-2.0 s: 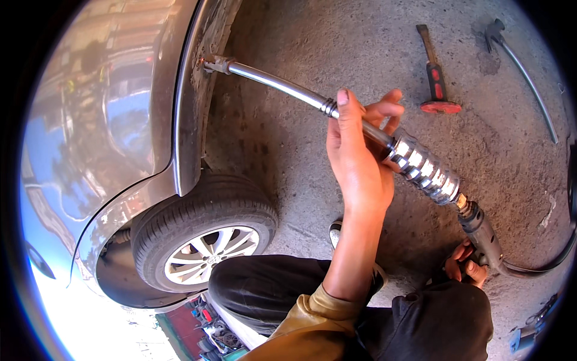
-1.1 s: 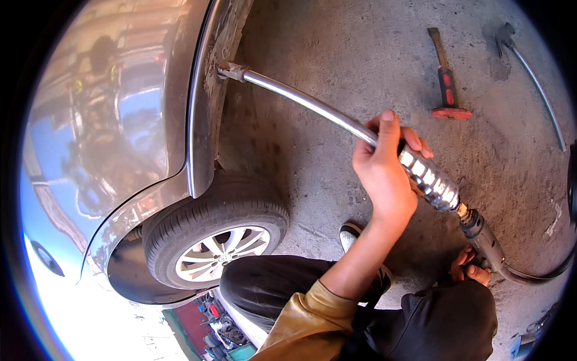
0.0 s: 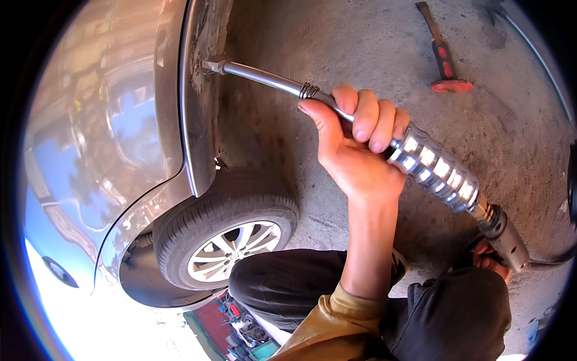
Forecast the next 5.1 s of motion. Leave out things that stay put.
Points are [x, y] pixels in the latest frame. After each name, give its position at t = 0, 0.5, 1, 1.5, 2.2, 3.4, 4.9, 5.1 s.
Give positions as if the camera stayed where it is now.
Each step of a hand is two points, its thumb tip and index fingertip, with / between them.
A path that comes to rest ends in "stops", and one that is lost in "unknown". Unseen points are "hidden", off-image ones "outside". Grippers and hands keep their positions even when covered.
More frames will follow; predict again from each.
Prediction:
slide hammer dent puller with chrome weight and black gun handle: [408, 149] [422, 139] [422, 138] [416, 147] [423, 145] [431, 131] [451, 143] [416, 143]
left hand: [304, 102]/[346, 114] [342, 83]/[370, 101] [372, 76]/[387, 91] [353, 86]/[376, 105] [355, 81]/[379, 101] [272, 38]/[282, 51] [369, 84]/[414, 101] [350, 82]/[381, 98]
right hand: [488, 247]/[486, 229] [490, 251]/[488, 230] [487, 254]/[486, 236] [488, 253]/[485, 239] [501, 257]/[497, 242] [527, 280]/[524, 249] [503, 271]/[502, 255] [495, 260]/[493, 246]

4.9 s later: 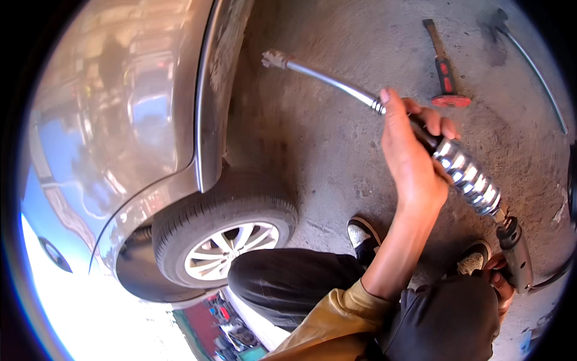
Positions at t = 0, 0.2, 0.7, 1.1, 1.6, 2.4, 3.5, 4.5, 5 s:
slide hammer dent puller with chrome weight and black gun handle: [445, 153] [414, 153] [412, 137] [409, 135] [408, 134] [410, 135] [407, 138] [403, 137] [411, 139]
left hand: [375, 99]/[412, 115] [358, 97]/[384, 111] [370, 74]/[384, 96] [363, 73]/[380, 95] [365, 74]/[379, 98] [349, 67]/[372, 98] [378, 83]/[382, 101] [332, 88]/[372, 99] [331, 88]/[378, 99]
right hand: [495, 276]/[495, 261] [487, 265]/[486, 253] [480, 254]/[478, 243] [478, 253]/[476, 242] [478, 249]/[478, 238] [481, 252]/[479, 239] [479, 253]/[479, 240] [466, 256]/[469, 244] [476, 259]/[474, 252]

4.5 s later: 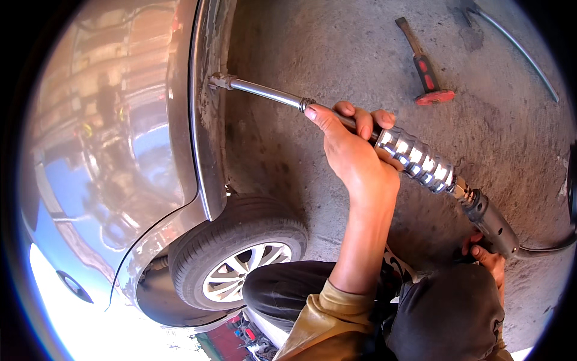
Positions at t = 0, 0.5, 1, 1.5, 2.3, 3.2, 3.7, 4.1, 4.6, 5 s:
slide hammer dent puller with chrome weight and black gun handle: [389, 144] [398, 145] [412, 154] [386, 147] [381, 146] [386, 146] [383, 144] [381, 142] [402, 160] [384, 152]
left hand: [308, 109]/[350, 113] [308, 110]/[356, 112] [325, 117]/[373, 112] [303, 114]/[348, 108] [300, 109]/[341, 114] [342, 94]/[356, 116] [312, 99]/[337, 114] [305, 110]/[347, 114] [324, 120]/[368, 119] [309, 112]/[348, 113]
right hand: [473, 252]/[475, 238] [483, 254]/[480, 246] [480, 257]/[485, 246] [473, 253]/[475, 244] [470, 250]/[471, 242] [469, 251]/[471, 240] [471, 250]/[472, 240] [470, 245]/[473, 235] [471, 251]/[473, 239] [470, 256]/[472, 245]

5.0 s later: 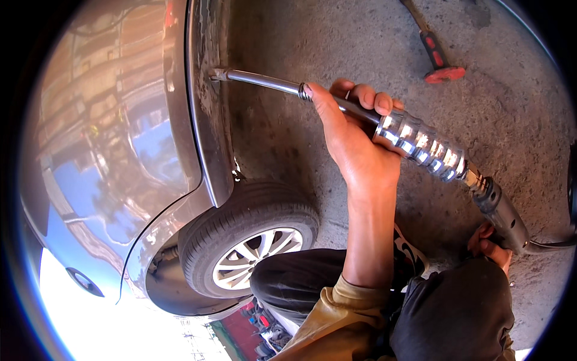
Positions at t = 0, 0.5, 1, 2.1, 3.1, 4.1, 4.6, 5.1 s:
slide hammer dent puller with chrome weight and black gun handle: [391, 130] [389, 131] [387, 128] [399, 135] [388, 125] [394, 128] [425, 148] [389, 148]
left hand: [307, 90]/[349, 89] [305, 92]/[345, 95] [313, 75]/[342, 93] [333, 91]/[359, 100] [319, 84]/[345, 93] [245, 62]/[263, 74] [361, 104]/[392, 113] [310, 121]/[342, 118]
right hand: [484, 244]/[486, 232] [483, 246]/[484, 234] [481, 247]/[483, 232] [488, 241]/[491, 229] [484, 236]/[484, 224] [480, 237]/[479, 225] [497, 249]/[497, 239] [466, 240]/[469, 230]

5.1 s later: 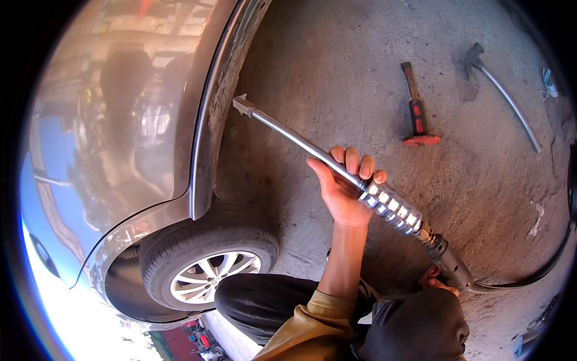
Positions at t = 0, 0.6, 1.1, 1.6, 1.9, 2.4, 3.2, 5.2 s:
slide hammer dent puller with chrome weight and black gun handle: [371, 194] [379, 190] [375, 187] [378, 184] [375, 179] [374, 187] [372, 184] [370, 182]
left hand: [311, 159]/[340, 163] [315, 152]/[343, 159] [309, 151]/[338, 157] [303, 151]/[346, 142] [261, 108]/[302, 103] [342, 134]/[353, 137] [312, 144]/[343, 148] [331, 130]/[340, 140]
right hand: [427, 281]/[431, 273] [439, 281]/[444, 274] [439, 277]/[442, 272] [441, 277]/[443, 270] [440, 277]/[443, 268] [438, 278]/[442, 269] [438, 278]/[442, 270] [439, 275]/[434, 267]

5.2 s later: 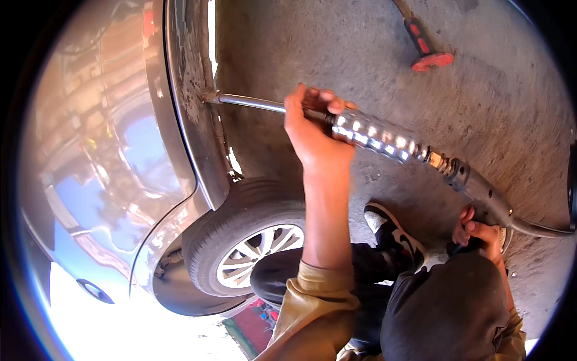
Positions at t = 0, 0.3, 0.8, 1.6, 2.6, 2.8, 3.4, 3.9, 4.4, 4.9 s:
slide hammer dent puller with chrome weight and black gun handle: [362, 130] [364, 132] [367, 134] [356, 136] [358, 102] [356, 102] [357, 102] [356, 102] [359, 103] [423, 116]
left hand: [299, 87]/[312, 95] [242, 80]/[249, 90] [303, 90]/[309, 100] [264, 123]/[291, 111] [267, 81]/[314, 62] [269, 82]/[312, 64] [273, 80]/[312, 68] [274, 77]/[310, 77] [218, 56]/[229, 58] [381, 61]/[390, 72]
right hand: [471, 225]/[466, 215] [469, 225]/[462, 215] [468, 226]/[460, 214] [471, 222]/[473, 206] [467, 213]/[463, 200] [466, 213]/[461, 199] [466, 213]/[461, 201] [467, 210]/[461, 201] [464, 214]/[457, 203] [493, 230]/[490, 220]

